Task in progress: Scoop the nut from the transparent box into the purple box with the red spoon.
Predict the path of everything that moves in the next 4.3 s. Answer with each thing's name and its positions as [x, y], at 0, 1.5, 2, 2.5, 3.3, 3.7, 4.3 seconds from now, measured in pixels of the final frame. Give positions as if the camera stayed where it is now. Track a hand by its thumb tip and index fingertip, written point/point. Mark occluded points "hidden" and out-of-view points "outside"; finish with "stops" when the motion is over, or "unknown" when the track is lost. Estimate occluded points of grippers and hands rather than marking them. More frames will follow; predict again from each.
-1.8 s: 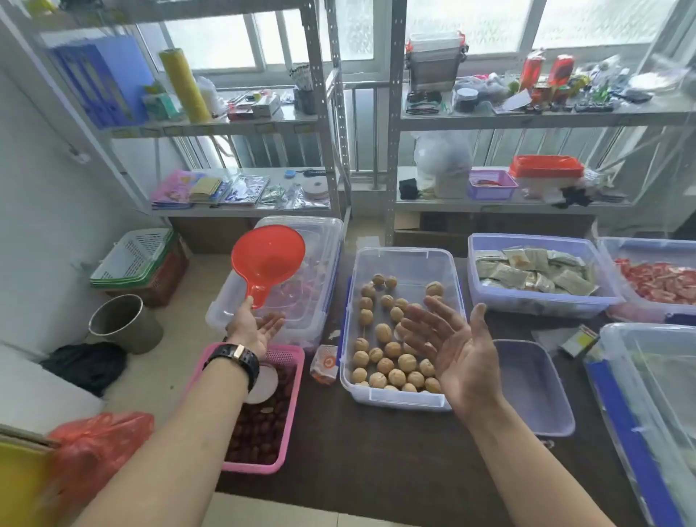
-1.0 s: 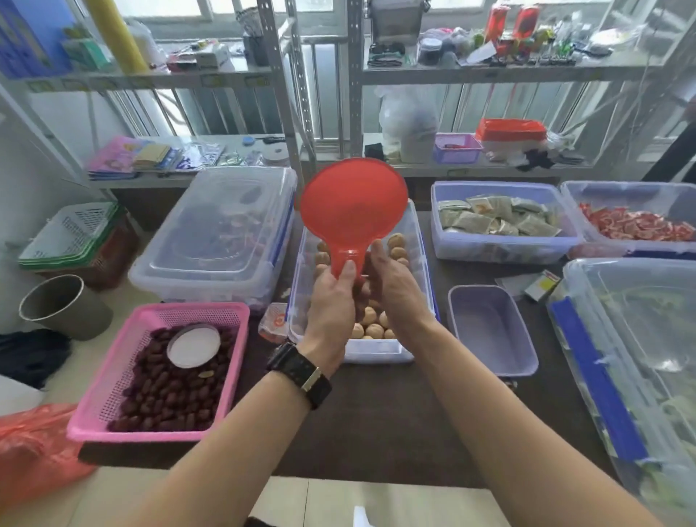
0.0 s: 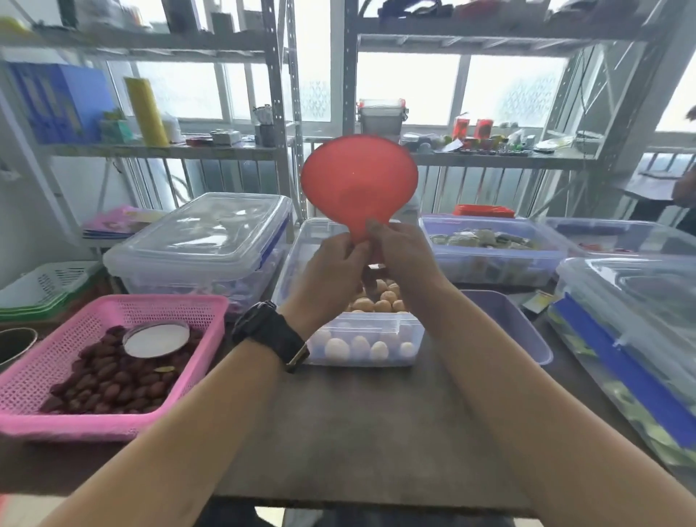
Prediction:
red plastic scoop: [359, 181] [358, 251] [339, 268] [401, 227] [523, 266] [525, 248] [381, 221]
scoopful of walnuts: hidden [335, 265] [314, 276] [390, 227] [494, 294] [465, 306] [457, 320]
left hand: [369, 241]/[384, 259] [350, 275]/[343, 290] [351, 266]/[341, 283] [488, 366]/[484, 335] [463, 347]/[466, 347] [462, 346]/[468, 338] [436, 334]/[441, 355]
right hand: [366, 221]/[354, 246] [393, 245]/[392, 249] [376, 278]/[372, 288] [447, 232]/[440, 243] [578, 271]/[583, 283] [577, 253]/[584, 263] [422, 211]/[425, 218]

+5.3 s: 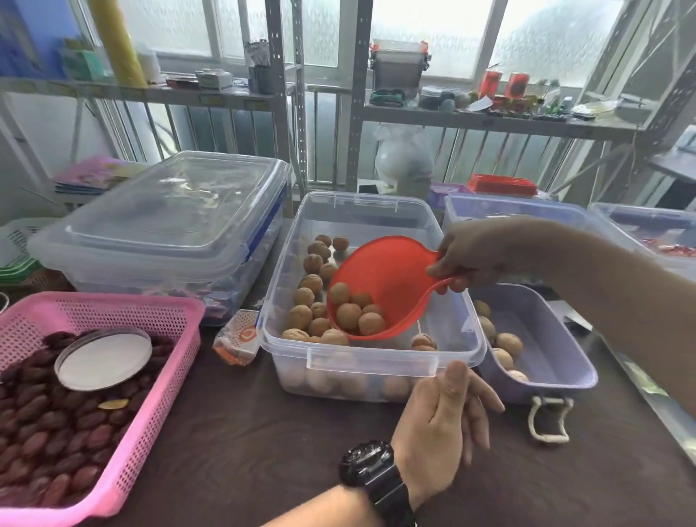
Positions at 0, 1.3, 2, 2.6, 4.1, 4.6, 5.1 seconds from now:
red plastic scoop: [385, 285] [630, 278] [591, 290] [595, 229] [351, 289] [471, 214] [637, 277]
scoopful of walnuts: [356, 310] [653, 304] [619, 340] [583, 371] hidden hidden hidden
scoopful of walnuts: hidden hidden hidden hidden [320, 309] [437, 211] [634, 290]
left hand: [465, 357]/[501, 411] [449, 360]/[498, 417] [512, 409]/[519, 443] [515, 429]/[515, 426] [377, 345]/[377, 338] [375, 348]/[384, 329] [458, 383]/[456, 344]
right hand: [424, 274]/[440, 292] outside [669, 300]/[673, 320] [685, 248]/[677, 273] [387, 285]/[395, 310] [522, 233]/[522, 252] outside

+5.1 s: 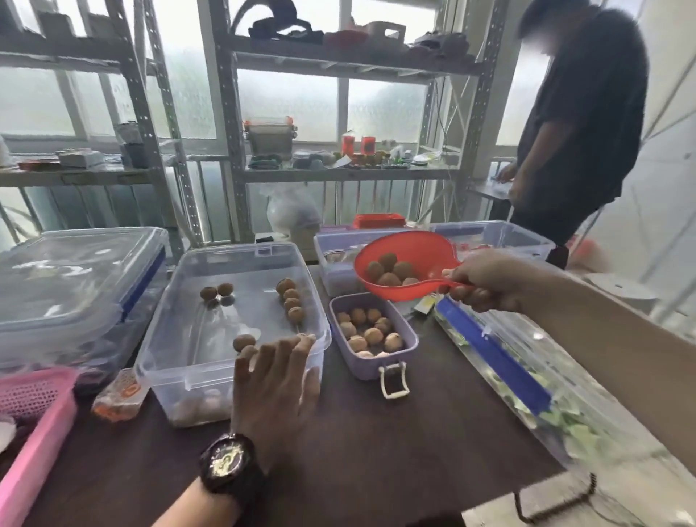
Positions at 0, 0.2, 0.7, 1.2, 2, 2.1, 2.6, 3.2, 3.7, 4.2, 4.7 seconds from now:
red plastic scoop: [407, 265] [408, 288] [400, 275] [293, 235] [235, 327] [236, 328] [263, 306] [384, 254] [414, 271] [410, 269] [410, 265]
scoopful of walnuts: [391, 272] [400, 307] [369, 330] hidden hidden hidden hidden hidden hidden hidden hidden
scoopful of walnuts: hidden hidden hidden hidden [215, 360] [214, 359] [234, 315] [363, 263] [400, 291] stops
left hand: [309, 367]/[308, 340] [307, 370]/[303, 339] [304, 370]/[305, 340] [299, 369]/[304, 339] [287, 362]/[290, 344] [287, 363]/[290, 345] [284, 365]/[288, 340] [283, 368]/[290, 345] [371, 308]/[348, 287] [353, 293]/[341, 276] [352, 306]/[342, 284]
right hand: [446, 276]/[446, 290] [444, 295]/[449, 310] [441, 288]/[440, 289] [339, 238]/[342, 255] [271, 312]/[280, 310] [269, 317]/[280, 316] [301, 299]/[304, 319] [418, 254]/[422, 271] [447, 272]/[457, 285] [437, 268]/[446, 276] [440, 262]/[452, 268]

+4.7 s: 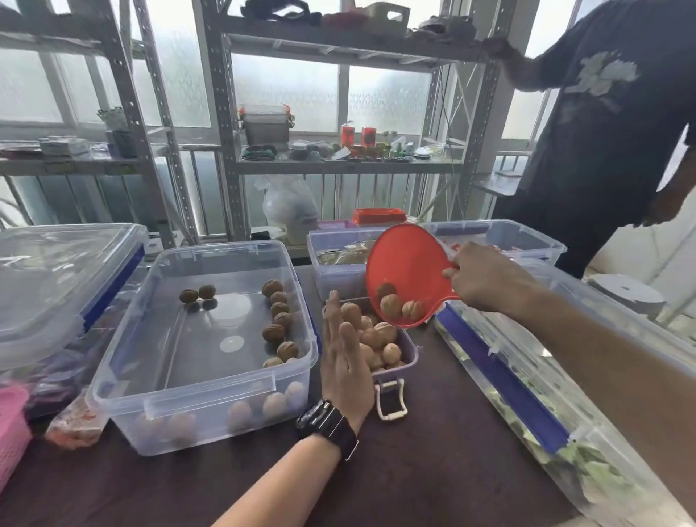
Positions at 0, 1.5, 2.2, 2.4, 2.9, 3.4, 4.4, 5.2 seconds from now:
red plastic scoop: [410, 274] [374, 252] [362, 251] [325, 247] [249, 276] [234, 324] [206, 345] [268, 274]
left hand: [342, 323]/[334, 294] [340, 326]/[333, 296] [360, 335]/[347, 297] [365, 355]/[360, 307] [192, 343]/[204, 346] [172, 358]/[173, 384] [164, 364]/[181, 361] [183, 385]/[181, 360]
right hand: [444, 271]/[457, 279] [412, 249]/[423, 259] [401, 254]/[412, 273] [368, 247]/[380, 268] [297, 267]/[305, 282] [262, 288]/[268, 288] [251, 322]/[269, 327] [304, 273]/[313, 292]

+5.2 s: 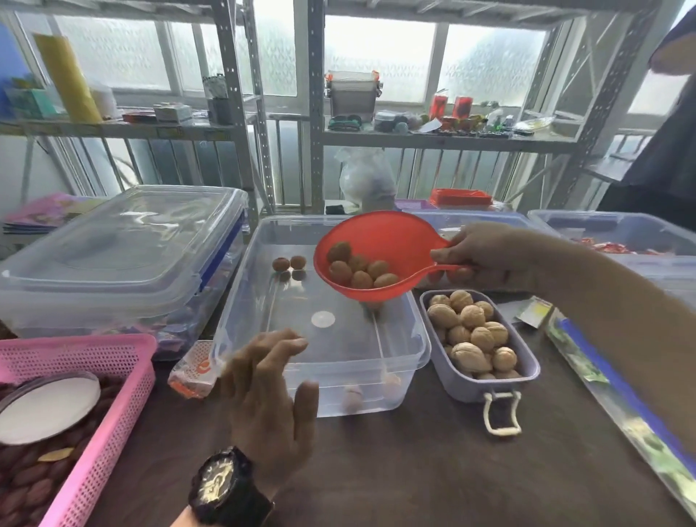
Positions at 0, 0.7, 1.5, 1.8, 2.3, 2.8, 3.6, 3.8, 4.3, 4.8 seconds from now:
red plastic scoop: [380, 255] [559, 280] [534, 273] [534, 270] [534, 266] [534, 265] [541, 261] stops
scoopful of walnuts: [359, 269] [533, 295] [509, 290] [510, 292] [512, 295] [511, 294] [516, 297] [517, 296] [517, 297] [515, 292]
left hand: [309, 366]/[300, 337] [489, 335]/[442, 292] [447, 293]/[435, 268] [444, 292]/[436, 266] [455, 299]/[436, 268] [449, 302]/[435, 270] [450, 302]/[434, 270] [458, 302]/[436, 268] stops
right hand: [420, 258]/[428, 280] [620, 289]/[628, 323] [587, 285]/[593, 309] [587, 280]/[596, 311] [586, 276]/[597, 309] [588, 276]/[593, 303] [594, 273]/[596, 299] [594, 274]/[596, 299] [599, 272]/[597, 296] [597, 273]/[602, 302]

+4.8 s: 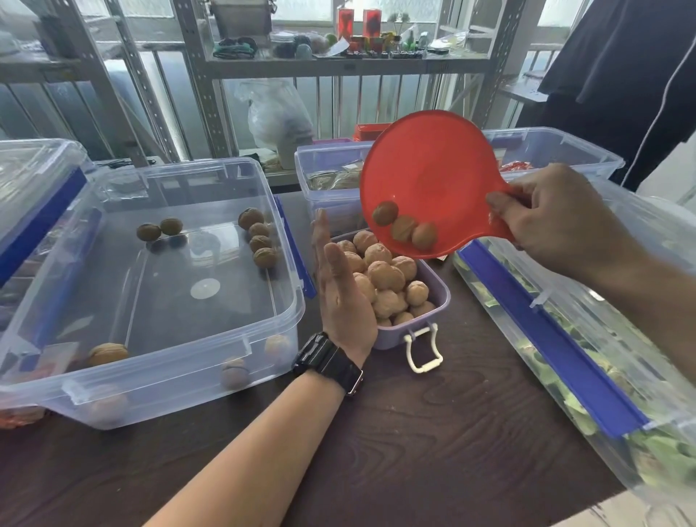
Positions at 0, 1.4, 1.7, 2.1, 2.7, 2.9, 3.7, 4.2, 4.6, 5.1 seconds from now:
red plastic scoop: [432, 184] [450, 206] [443, 205] [447, 196] [465, 178] [462, 146] [154, 191] [182, 225] [198, 305] [186, 256]
scoopful of walnuts: [405, 226] [427, 252] hidden hidden hidden hidden hidden hidden hidden hidden
left hand: [329, 246]/[322, 211] [347, 249]/[339, 209] [478, 294]/[474, 231] [451, 299]/[451, 245] [448, 333]/[444, 271] [407, 363]/[407, 299] [115, 342]/[126, 329] [126, 335]/[125, 351] [129, 334]/[116, 350] [122, 345]/[105, 343]
right hand: [484, 192]/[490, 224] [517, 197]/[529, 225] [517, 196]/[538, 228] [517, 188]/[547, 220] [537, 171]/[547, 201] [533, 151]/[542, 193] [214, 169]/[221, 182] [202, 174]/[210, 192] [232, 247]/[244, 238] [245, 231]/[266, 256]

